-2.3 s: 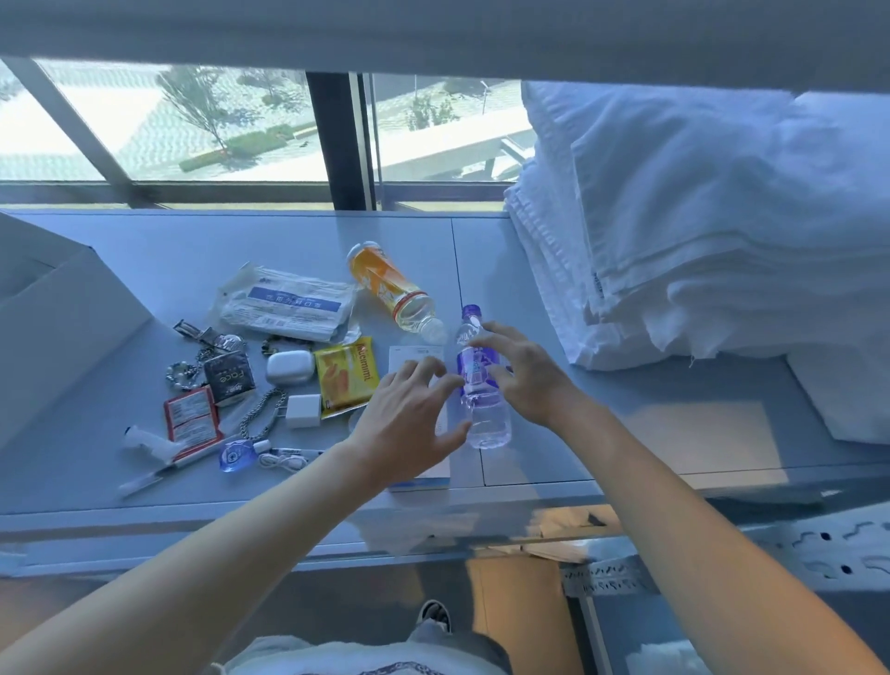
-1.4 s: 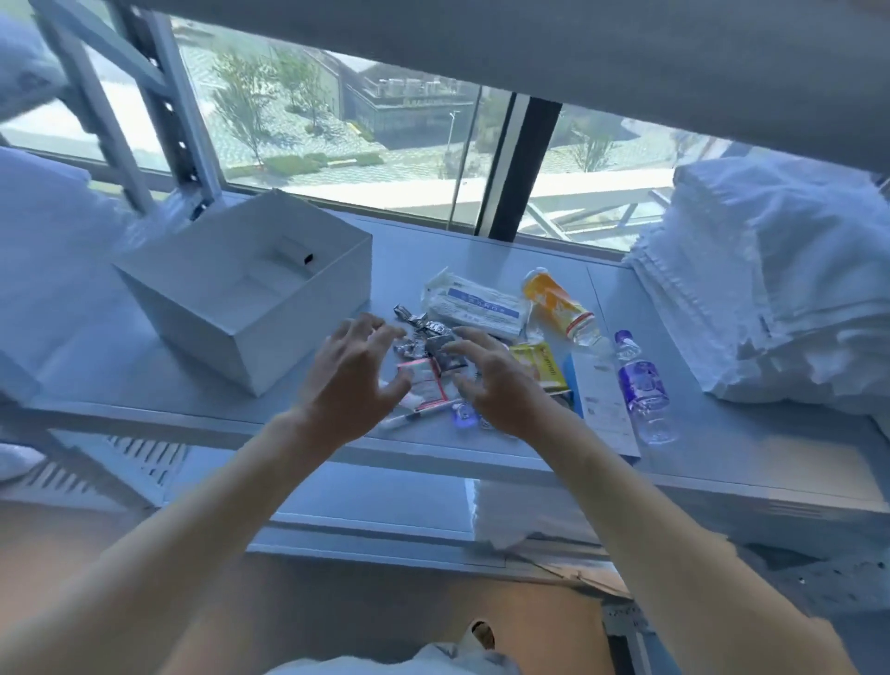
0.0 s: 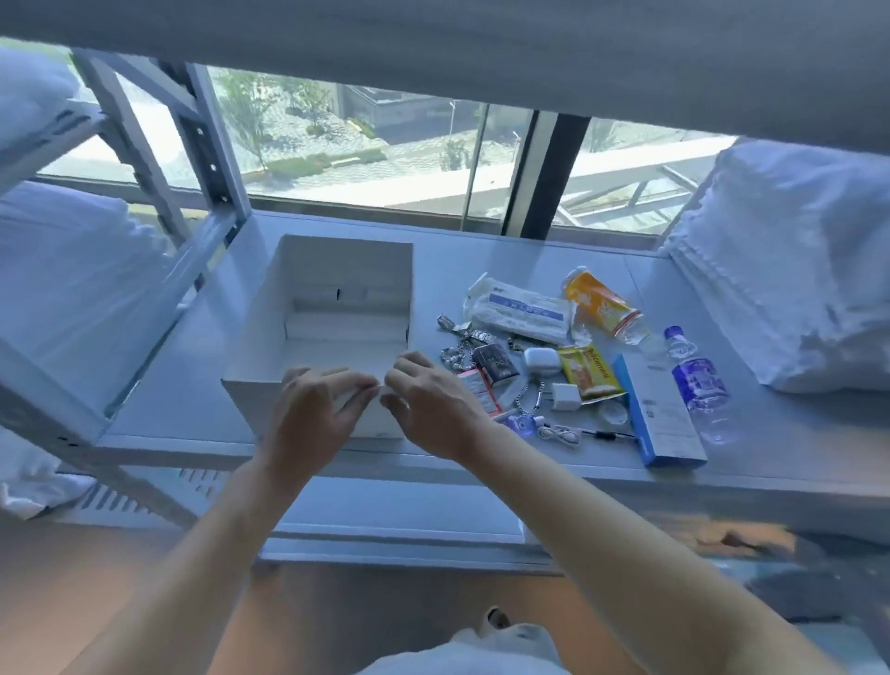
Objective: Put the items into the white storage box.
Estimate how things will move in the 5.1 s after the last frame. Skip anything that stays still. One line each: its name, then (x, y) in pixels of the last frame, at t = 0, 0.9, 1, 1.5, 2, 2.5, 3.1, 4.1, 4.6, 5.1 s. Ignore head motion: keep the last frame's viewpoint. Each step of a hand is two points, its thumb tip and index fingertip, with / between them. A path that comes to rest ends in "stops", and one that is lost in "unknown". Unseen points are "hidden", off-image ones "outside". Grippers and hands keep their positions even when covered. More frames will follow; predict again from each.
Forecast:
white cardboard storage box: (331, 331) (363, 337) stops
black and clear pen: (605, 434) (605, 434) (605, 434) (599, 430) (593, 427) (586, 395) (595, 381) (599, 377) (550, 331) (419, 317)
white pen: (463, 434) (463, 434) (463, 434) (480, 426) (497, 419) (516, 401) (543, 376) (562, 387) (526, 340) (408, 326)
left hand: (375, 388)/(374, 388) (462, 382)/(457, 381) (486, 378)/(481, 380) (515, 418)/(520, 415) (493, 425)/(488, 419) (523, 391)/(526, 384) (559, 374)/(557, 369) (575, 387)/(577, 375) (522, 336)/(523, 325) (395, 327)/(403, 312)
right hand: (389, 393)/(401, 395) (476, 401)/(461, 377) (503, 403)/(487, 380) (594, 427)/(578, 412) (603, 434)/(590, 430) (599, 406)/(583, 389) (591, 388)/(597, 379) (586, 380)/(591, 377) (549, 341)/(556, 335) (439, 331)/(443, 325)

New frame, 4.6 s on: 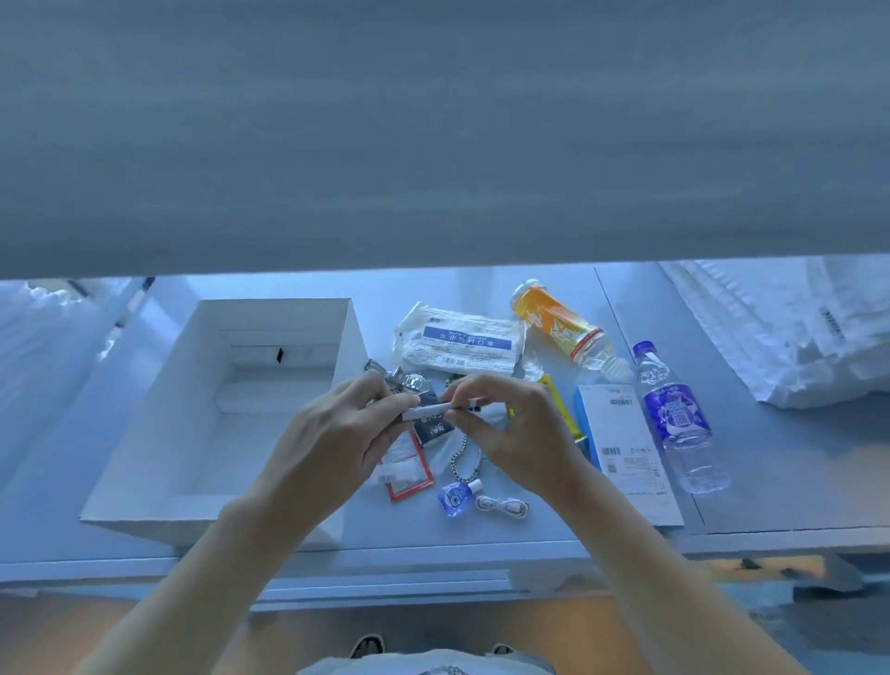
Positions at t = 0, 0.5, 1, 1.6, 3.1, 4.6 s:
black and clear pen: (438, 408) (266, 411) (242, 362) (282, 357) (304, 379) (298, 380)
white pen: (421, 413) (284, 413) (263, 366) (291, 362) hidden hidden
left hand: (404, 418)/(411, 398) (248, 423)/(263, 399) (243, 370)/(229, 364) (255, 358)/(271, 351) (258, 386)/(292, 381) (423, 459)/(440, 431)
right hand: (449, 412)/(455, 405) (309, 418)/(309, 411) (281, 370)/(279, 366) (316, 355)/(302, 360) (294, 427)/(284, 393) (497, 461)/(484, 430)

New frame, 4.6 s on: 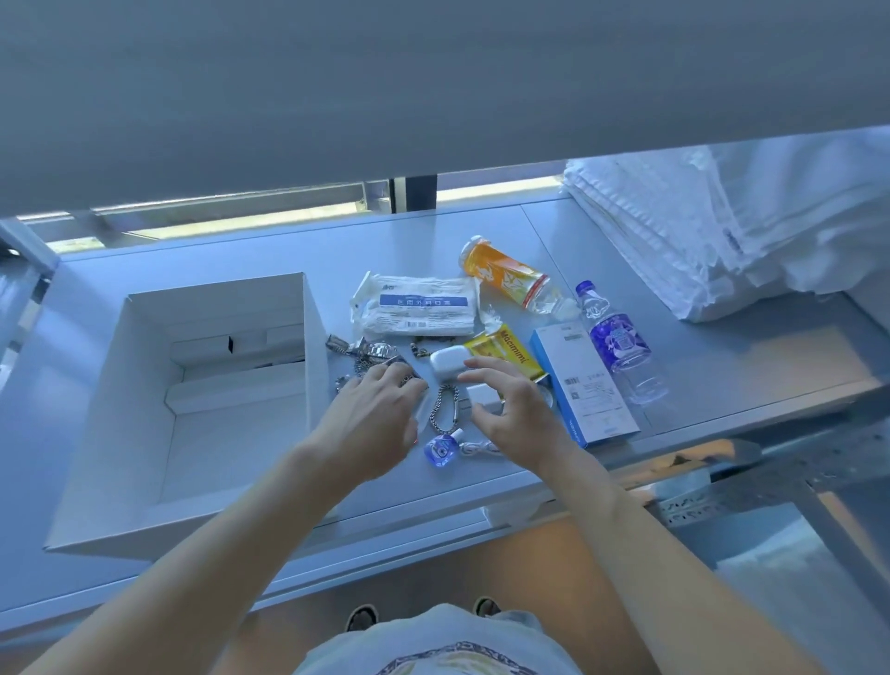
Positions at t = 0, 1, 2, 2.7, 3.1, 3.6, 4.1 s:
yellow snack packet: (503, 353) (503, 353) (495, 353) (491, 348) (482, 352) (389, 356) (218, 388)
left hand: (411, 418)/(421, 389) (382, 432)/(384, 401) (392, 409)/(389, 396) (447, 384)/(447, 361) (467, 383)/(472, 317) (378, 392)/(376, 327) (233, 438)/(192, 397)
right hand: (480, 407)/(463, 381) (450, 432)/(431, 404) (489, 380)/(494, 357) (490, 370)/(502, 348) (496, 384)/(493, 345) (408, 385)/(393, 344) (271, 414)/(253, 395)

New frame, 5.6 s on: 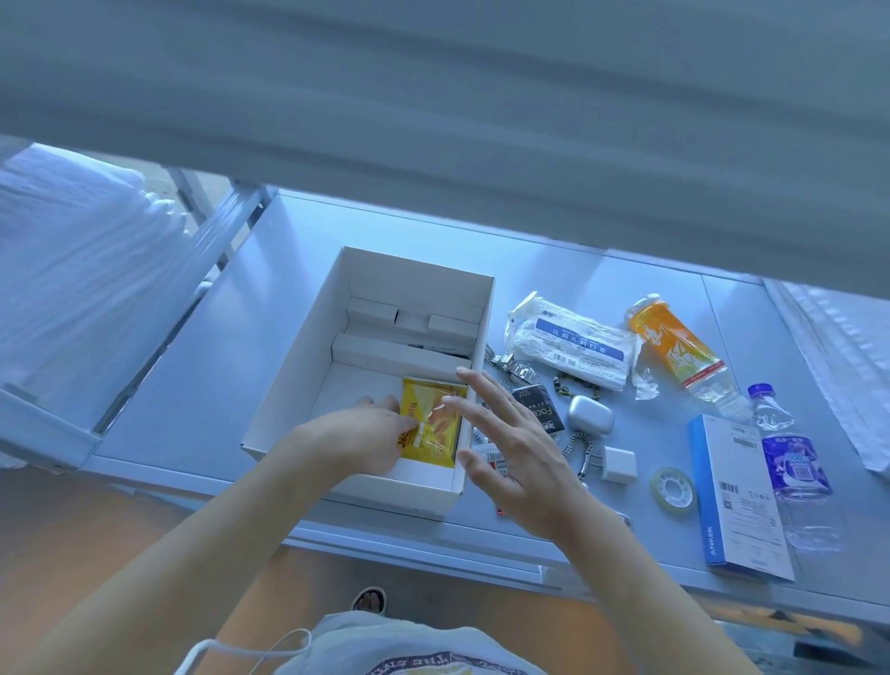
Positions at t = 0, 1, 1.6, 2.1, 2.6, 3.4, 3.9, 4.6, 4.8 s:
silver metal wristwatch: (512, 366) (512, 366) (512, 366) (512, 366) (512, 366) (510, 363) (519, 366) (634, 396) (648, 424)
left hand: (391, 442)/(409, 430) (518, 425)/(538, 399) (540, 530)/(530, 454) (544, 511)/(535, 454) (538, 503)/(529, 462) (547, 437)/(548, 392) (544, 431)/(548, 398) (604, 419)/(613, 368) (627, 430)/(651, 402)
right hand: (462, 444)/(446, 398) (572, 470)/(580, 418) (569, 489)/(561, 455) (592, 484)/(578, 455) (603, 489)/(589, 462) (514, 381)/(523, 366) (523, 374)/(533, 370) (636, 405)/(641, 392) (642, 427)/(639, 414)

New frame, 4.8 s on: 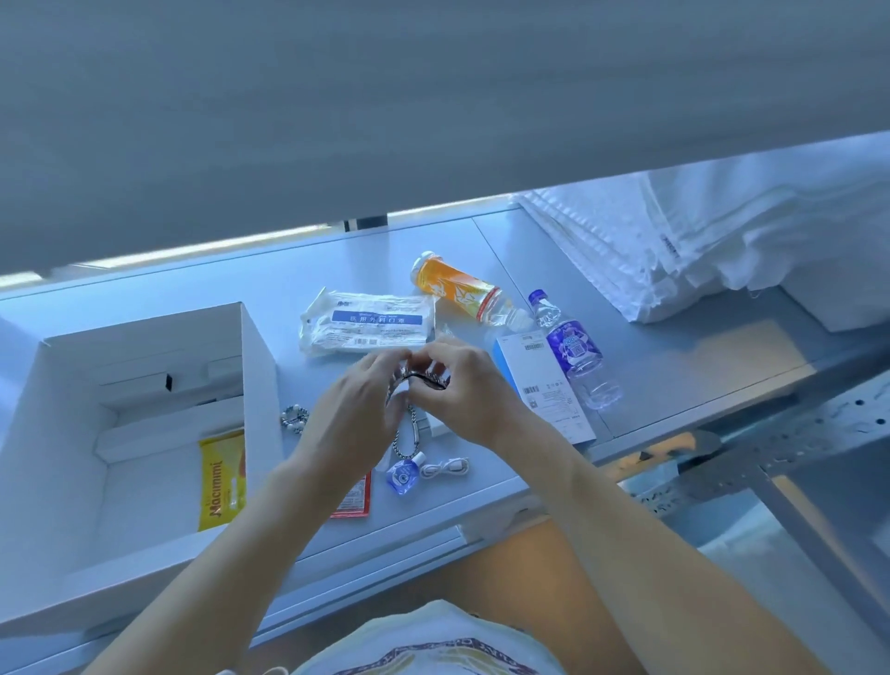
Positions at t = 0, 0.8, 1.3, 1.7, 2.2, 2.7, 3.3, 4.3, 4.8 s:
silver metal wristwatch: (414, 377) (172, 430) (86, 476) (108, 508) (119, 491) (104, 486) (95, 493) (107, 501) (107, 501)
silver chain bracelet: (308, 424) (308, 424) (308, 424) (308, 424) (308, 424) (308, 424) (308, 424) (308, 424) (336, 418)
red and white sachet: (352, 495) (352, 495) (352, 495) (352, 495) (352, 495) (352, 495) (352, 495) (352, 495) (353, 470)
left hand: (405, 390)/(413, 356) (131, 474)/(124, 453) outside outside outside (13, 580)/(38, 559) (1, 583)/(48, 563) (332, 445)/(332, 413) (369, 493)/(348, 460)
right hand: (413, 382)/(410, 371) (218, 408)/(194, 403) (118, 449)/(107, 456) (123, 479)/(114, 492) (129, 454)/(115, 475) (121, 442)/(111, 445) (151, 459)/(122, 473) (388, 392)/(374, 383) (362, 418)/(357, 402)

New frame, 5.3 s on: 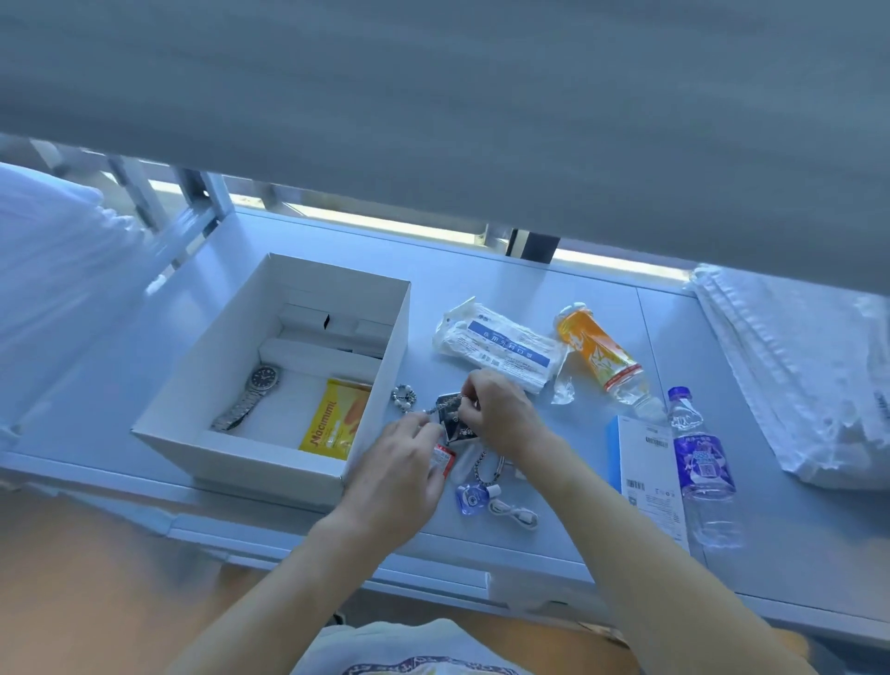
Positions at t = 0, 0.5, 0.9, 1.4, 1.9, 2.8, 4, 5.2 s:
silver chain bracelet: (451, 409) (494, 373) (532, 380) (542, 396) (497, 380) (336, 344) (325, 337) (351, 343)
left hand: (438, 461)/(442, 432) (485, 398)/(481, 357) (517, 412)/(522, 382) (521, 422)/(531, 396) (465, 377)/(471, 379) (317, 342)/(317, 339) (305, 315)/(315, 322) (463, 372)/(475, 372)
right hand: (467, 399)/(470, 399) (504, 352)/(501, 353) (549, 357)/(545, 357) (561, 384)/(560, 382) (530, 402)/(531, 400) (374, 365)/(372, 371) (383, 333)/(370, 336) (533, 401)/(529, 383)

